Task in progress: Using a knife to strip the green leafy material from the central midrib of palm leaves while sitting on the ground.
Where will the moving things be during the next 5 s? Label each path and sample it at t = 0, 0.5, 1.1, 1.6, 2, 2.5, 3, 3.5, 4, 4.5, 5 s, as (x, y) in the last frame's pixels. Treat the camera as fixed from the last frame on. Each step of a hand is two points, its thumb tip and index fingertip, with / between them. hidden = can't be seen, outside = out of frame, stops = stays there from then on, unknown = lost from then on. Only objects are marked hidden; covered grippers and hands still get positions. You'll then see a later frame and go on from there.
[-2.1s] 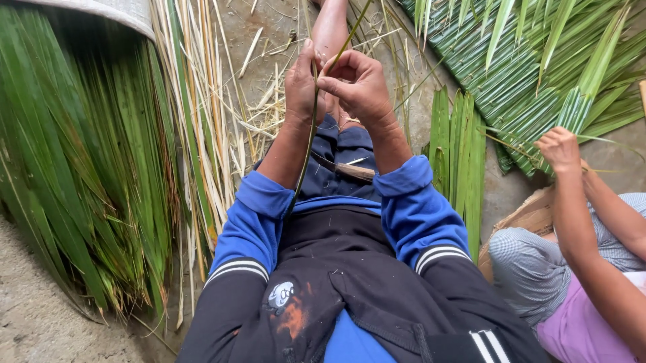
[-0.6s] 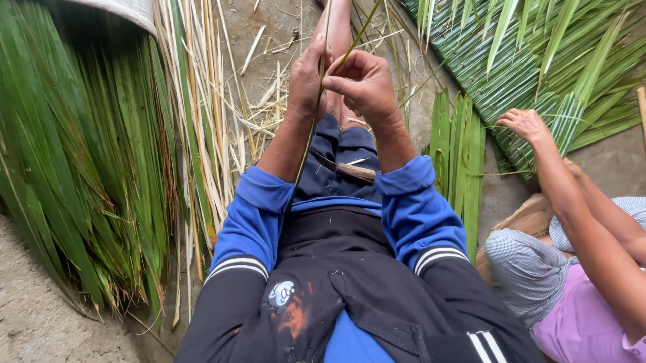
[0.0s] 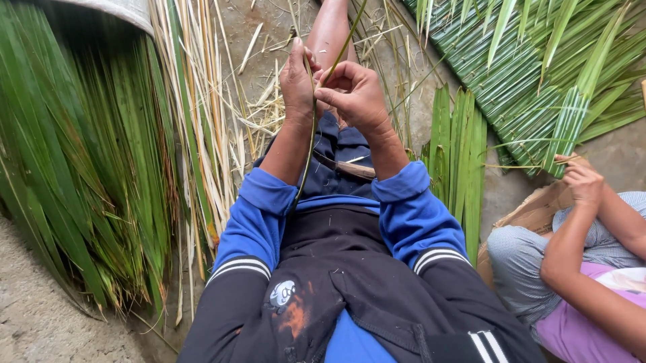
thin green palm strip: (335, 63) (331, 78) (338, 64) (332, 69) (337, 74) (345, 73) (341, 63) (342, 71) (348, 62) (343, 55) (343, 65)
pale split midrib strip: hidden (270, 33) (322, 34) (285, 26) (273, 29) (312, 33) (297, 33) (275, 34) (320, 39) (288, 34) (267, 34)
left hand: (295, 43)/(310, 59) (271, 45)/(292, 57) (312, 52)/(325, 71) (291, 51)/(306, 68) (278, 49)/(296, 64) (310, 50)/(326, 65) (297, 58)/(314, 72) (279, 54)/(296, 66) (316, 68)/(329, 84) (292, 60)/(307, 73) (274, 57)/(293, 69)
right hand: (317, 97)/(322, 81) (314, 113)/(319, 100) (322, 93)/(329, 82) (317, 101)/(322, 84) (317, 114)/(321, 100) (320, 108)/(323, 94) (320, 97)/(327, 85) (317, 117)/(322, 103) (324, 98)/(330, 87) (319, 104)/(322, 89) (313, 117)/(316, 103)

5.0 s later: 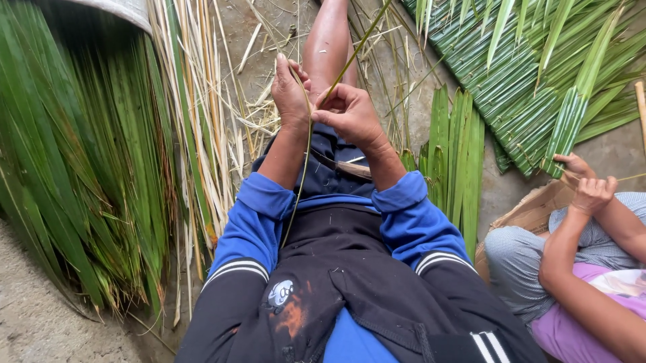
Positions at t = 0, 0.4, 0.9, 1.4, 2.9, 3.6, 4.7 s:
pale split midrib strip: (271, 35) (318, 43) (297, 46) (275, 47) (267, 69) (293, 69) (264, 74)
left hand: (278, 58)/(296, 70) (312, 72)/(327, 87) (305, 76)/(317, 86) (287, 76)/(303, 85) (280, 102)/(292, 113) (291, 88)/(302, 101) (269, 96)/(280, 109)
right hand: (316, 118)/(319, 105) (323, 99)/(327, 87) (318, 105)/(325, 92) (311, 125)/(318, 112) (302, 136)/(309, 125) (294, 135)/(299, 122) (292, 154)/(295, 143)

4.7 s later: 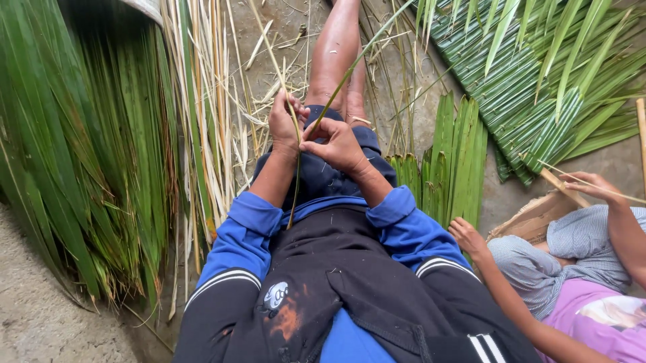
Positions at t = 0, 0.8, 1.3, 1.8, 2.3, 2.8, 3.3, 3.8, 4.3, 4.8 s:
thin green palm strip: (351, 69) (354, 75) (356, 80) (362, 97) (362, 89) (364, 102) (355, 89) (359, 90) (365, 104) (322, 229)
pale split midrib strip: (276, 66) (280, 72) (268, 78) (304, 82) (265, 86) (282, 87) (255, 96) (254, 98) (235, 100) hidden
left hand: (279, 87)/(290, 102) (288, 114)/(299, 129) (279, 114)/(289, 128) (293, 132)/(308, 150) (278, 140)/(292, 154) (282, 145)/(296, 163) (271, 157)/(285, 172) (264, 156)/(280, 167) (239, 144)/(260, 153) (238, 162)/(223, 151)
right hand: (299, 148)/(303, 137) (300, 154)/(305, 143) (300, 169)/(303, 158) (302, 169)/(304, 161) (299, 185)/(300, 174) (300, 187)/(300, 178) (298, 200)/(297, 191) (297, 201)/(294, 199) (296, 205)/(293, 207) (317, 208)/(316, 202)

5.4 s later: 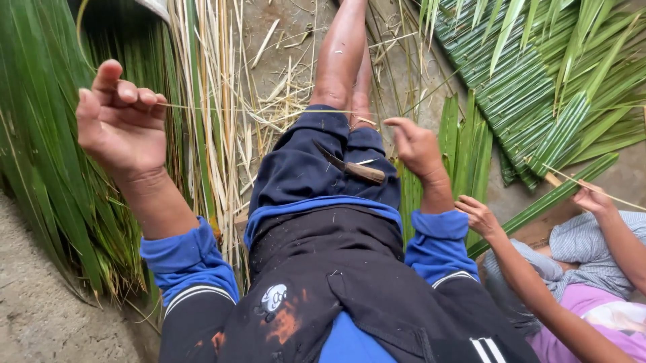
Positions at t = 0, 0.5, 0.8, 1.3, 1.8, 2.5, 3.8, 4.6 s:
wooden-handled knife: (349, 168) (349, 168) (349, 168) (349, 168) (349, 168) (328, 163) (302, 155) (301, 132)
long thick palm midrib: hidden hidden hidden hidden hidden (192, 96) (245, 87) (290, 83)
left hand: (90, 89)/(112, 61) (165, 22)/(165, 6) unknown
right hand: (396, 134)/(386, 124) (453, 146)/(450, 138) (427, 144)/(424, 137) (441, 72)/(435, 63) (415, 107)/(413, 105) (327, 172)/(328, 154) (296, 144)/(282, 125) (291, 117)/(285, 114)

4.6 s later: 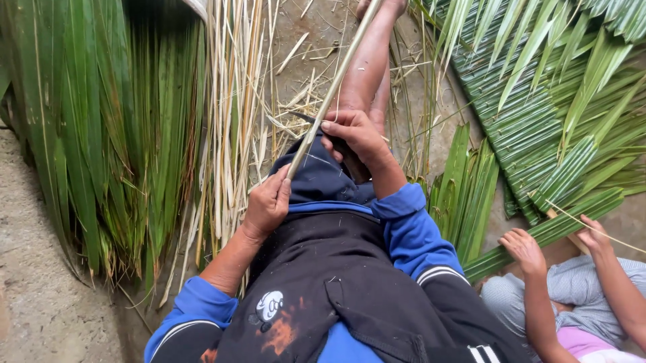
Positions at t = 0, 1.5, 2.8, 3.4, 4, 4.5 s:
wooden-handled knife: (338, 143) (405, 101) (368, 135) (396, 97) (345, 138) (324, 158)
long thick palm midrib: (331, 96) (352, 124) (350, 117) (350, 125) (317, 142) (311, 132)
left hand: (287, 182)/(293, 166) (267, 230)/(271, 215) (280, 214)/(283, 208) (260, 253)/(266, 245) (248, 243)/(253, 227) (292, 167)/(298, 162)
right hand: (326, 128)/(320, 124) (404, 75)/(392, 63) (361, 114)/(358, 111) (395, 73)/(386, 65) (337, 113)/(334, 111) (315, 138)/(308, 135)

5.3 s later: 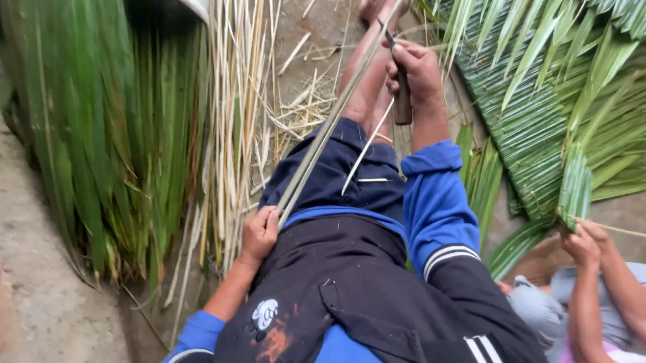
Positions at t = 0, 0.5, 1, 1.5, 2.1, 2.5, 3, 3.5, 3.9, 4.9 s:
wooden-handled knife: (398, 75) (383, 77) (383, 79) (416, 74) (407, 69) (441, 34) (462, 58) (375, 159) (374, 110) (326, 93)
long thick palm midrib: (333, 119) (327, 123) (342, 93) (339, 105) (344, 112) (349, 112) (326, 109) (266, 93) (263, 86) (307, 111)
left hand: (276, 219)/(281, 217) (266, 230)/(272, 225) (338, 78)/(350, 74) (338, 106)/(342, 108) (344, 113)/(347, 119) (347, 117)/(349, 120) (316, 123)/(321, 130) (267, 101)/(271, 105) (266, 96)/(262, 93) (300, 119)/(310, 101)
right hand: (396, 55)/(386, 49) (380, 46)/(374, 36) (381, 49)/(374, 32) (410, 41)/(403, 26) (397, 33)/(383, 31) outside (446, 17)/(449, 26) (361, 152)/(369, 151) (359, 98)/(367, 96) (315, 70)/(310, 69)

